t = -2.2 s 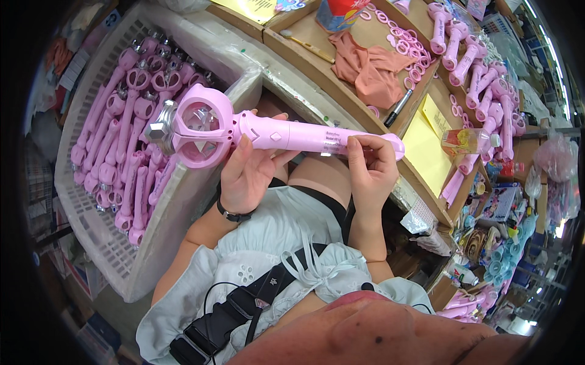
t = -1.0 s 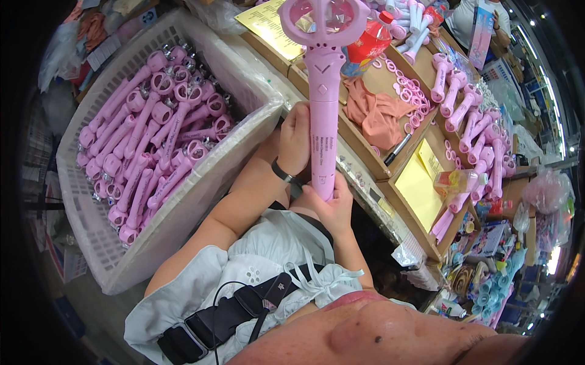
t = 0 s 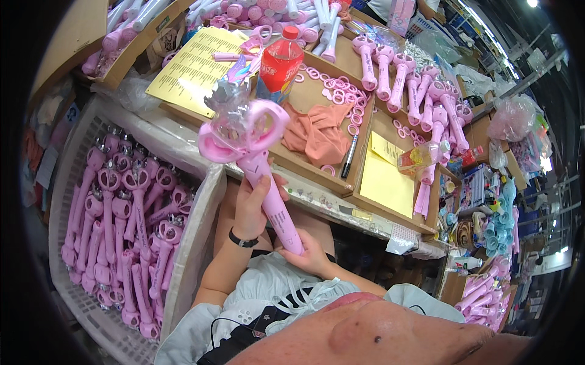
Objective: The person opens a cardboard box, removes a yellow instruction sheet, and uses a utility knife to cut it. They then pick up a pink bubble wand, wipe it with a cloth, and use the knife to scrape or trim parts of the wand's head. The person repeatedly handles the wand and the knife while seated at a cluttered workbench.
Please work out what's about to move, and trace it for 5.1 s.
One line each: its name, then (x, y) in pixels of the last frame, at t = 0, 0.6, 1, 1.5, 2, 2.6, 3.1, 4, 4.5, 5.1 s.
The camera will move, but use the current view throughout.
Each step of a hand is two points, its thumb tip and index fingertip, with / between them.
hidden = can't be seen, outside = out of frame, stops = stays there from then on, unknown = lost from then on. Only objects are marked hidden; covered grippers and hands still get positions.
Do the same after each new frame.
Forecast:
pink bubble wand with silver crown: (262, 178) (361, 104) (386, 56) (384, 52) (384, 69) stops
pink bubble wand with silver crown: hidden hidden hidden hidden (110, 210) (100, 214) (306, 179) (335, 178) (247, 196) (219, 204)
salmon orange cloth: (315, 133) (315, 133) (315, 133) (315, 133) (315, 133) (352, 109) (369, 148) (340, 166) (310, 221) (307, 223)
left hand: (261, 177)/(267, 159) (256, 167)/(270, 153) (235, 241)/(236, 234) (152, 241)/(151, 236) (115, 242)/(106, 237) (136, 262)/(130, 250) (297, 244)/(286, 208) (267, 221)/(281, 218) (222, 200)/(233, 158) (187, 230)/(203, 166)
right hand: (280, 254)/(283, 232) (350, 205)/(346, 190) (384, 64)/(384, 66) (386, 72)/(396, 72) (366, 139)/(366, 132) (379, 108)/(375, 107) (332, 169)/(333, 159) (335, 166)/(326, 160) (283, 253)/(284, 231) (283, 250)/(275, 226)

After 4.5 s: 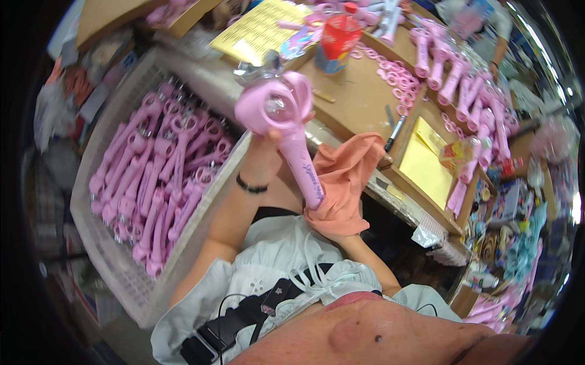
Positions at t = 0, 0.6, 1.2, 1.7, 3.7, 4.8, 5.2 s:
pink bubble wand with silver crown: (291, 141) (262, 143) (279, 139) (319, 184) (314, 162) (314, 163) (309, 190)
salmon orange cloth: (346, 182) (342, 185) (340, 172) (334, 118) (355, 160) (357, 174) (364, 168)
left hand: (267, 134)/(285, 105) (227, 151)/(255, 104) (271, 115)/(292, 117) (323, 175)/(328, 169) (317, 143)/(307, 110) (320, 172)/(299, 122) (294, 171)/(317, 151)
right hand: (312, 208)/(318, 186) (312, 207)/(310, 180) (325, 187)/(331, 163) (365, 142)/(359, 130) (303, 166)/(298, 157) (336, 171)/(330, 153) (352, 173)/(344, 130)

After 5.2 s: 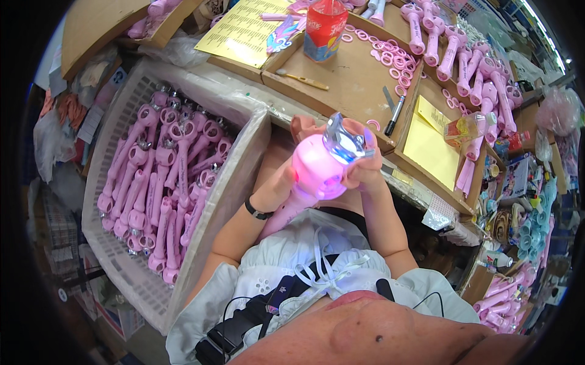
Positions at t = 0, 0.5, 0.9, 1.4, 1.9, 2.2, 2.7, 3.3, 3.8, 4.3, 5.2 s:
pink bubble wand with silver crown: (309, 185) (322, 167) (322, 166) (320, 167) (314, 173) (319, 187) (289, 153) (284, 131) (299, 138) (298, 140) (338, 172)
salmon orange cloth: (364, 157) (312, 133) (308, 132) (370, 131) (371, 144) (385, 164) (392, 97) (386, 78) stops
small utility knife blade: hidden hidden hidden hidden hidden hidden hidden hidden hidden (366, 167) (411, 169)
left hand: (291, 168)/(315, 143) (323, 192)/(321, 177) (324, 190)/(320, 178) (321, 187)/(315, 161) (313, 199)/(311, 167) (309, 215)/(316, 176) (303, 168)/(286, 130) (277, 120)/(271, 105) (295, 128)/(277, 101) (312, 130)/(294, 95) (356, 164)/(343, 139)
right hand: (350, 164)/(340, 119) (370, 118)/(359, 117) (367, 119)/(356, 119) (364, 121)/(353, 121) (350, 148)/(349, 144) (347, 218)/(354, 144) (419, 80)/(403, 75) (301, 212)/(305, 178) (312, 224)/(304, 199) (370, 177)/(374, 171) (405, 177)/(409, 170)

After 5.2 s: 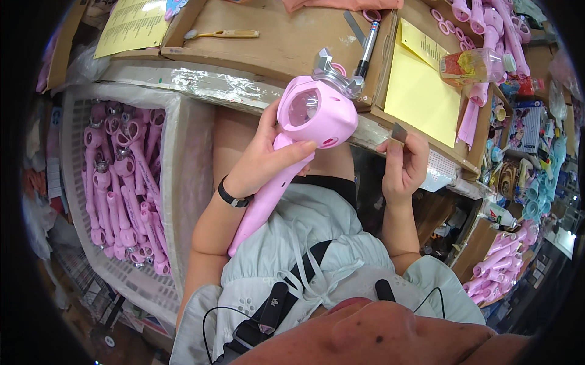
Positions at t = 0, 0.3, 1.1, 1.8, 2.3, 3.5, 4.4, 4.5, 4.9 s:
small utility knife blade: (399, 133) (391, 123) (334, 110) (342, 102) (339, 104) (337, 120) (347, 107) (356, 120) (358, 120)
right hand: (390, 144)/(395, 135) (388, 135)/(394, 124) (366, 111)/(366, 101) (364, 109)/(365, 99) (367, 108)/(366, 99) (373, 114)/(370, 105) (371, 116)/(371, 104) (370, 119)/(368, 109) (371, 120)/(368, 111)

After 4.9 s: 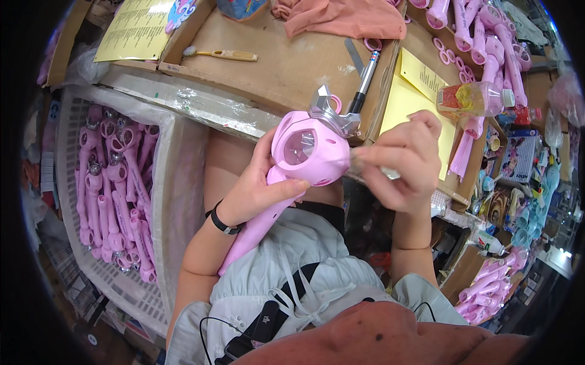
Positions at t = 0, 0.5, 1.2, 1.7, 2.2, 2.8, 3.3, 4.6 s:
pink bubble wand with silver crown: (283, 182) (284, 182) (285, 180) (283, 182) (284, 180) (279, 181) (268, 181) (280, 185)
small utility knife blade: (351, 160) (338, 149) (343, 139) (323, 148) (351, 117) (378, 164) (386, 152) (334, 147)
left hand: (305, 183)/(289, 127) (306, 183)/(289, 128) (305, 185)/(289, 131) (304, 184)/(291, 132) (304, 183)/(291, 127) (276, 169)/(299, 141) (253, 147)/(297, 146) (278, 160)/(298, 145)
right hand: (364, 159)/(361, 152) (363, 153)/(363, 142) (360, 151)/(361, 144) (350, 144)/(353, 138) (373, 130)/(378, 124) (383, 171)/(390, 171) (388, 160)/(394, 160) (342, 163)/(353, 163)

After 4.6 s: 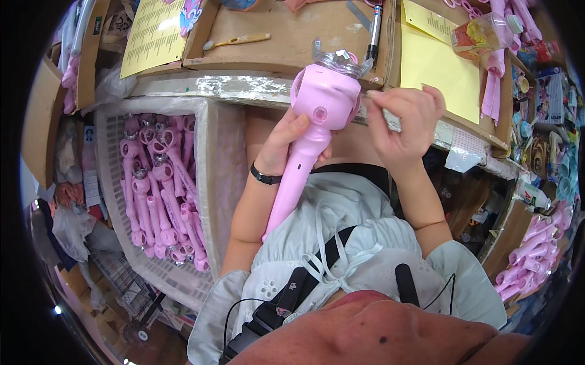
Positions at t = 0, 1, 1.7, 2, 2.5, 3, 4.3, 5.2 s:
pink bubble wand with silver crown: (311, 141) (295, 137) (289, 154) (298, 139) (282, 141) (295, 135) (272, 136) (244, 114)
salmon orange cloth: (302, 3) (302, 3) (286, 64) (357, 12) (331, 1) stops
left hand: (302, 117)/(323, 104) (298, 118)/(296, 88) (301, 123)/(299, 86) (302, 127)/(297, 87) (294, 150)/(257, 85) (315, 149)/(257, 88) (229, 119)/(295, 99) (172, 136)/(250, 76)
right hand: (362, 108)/(369, 104) (390, 50)/(391, 39) (324, 114)/(312, 105) (421, 1)/outside (361, 91)/(346, 68) (352, 107)/(341, 75) (345, 99)/(331, 67) (287, 181)/(287, 147)

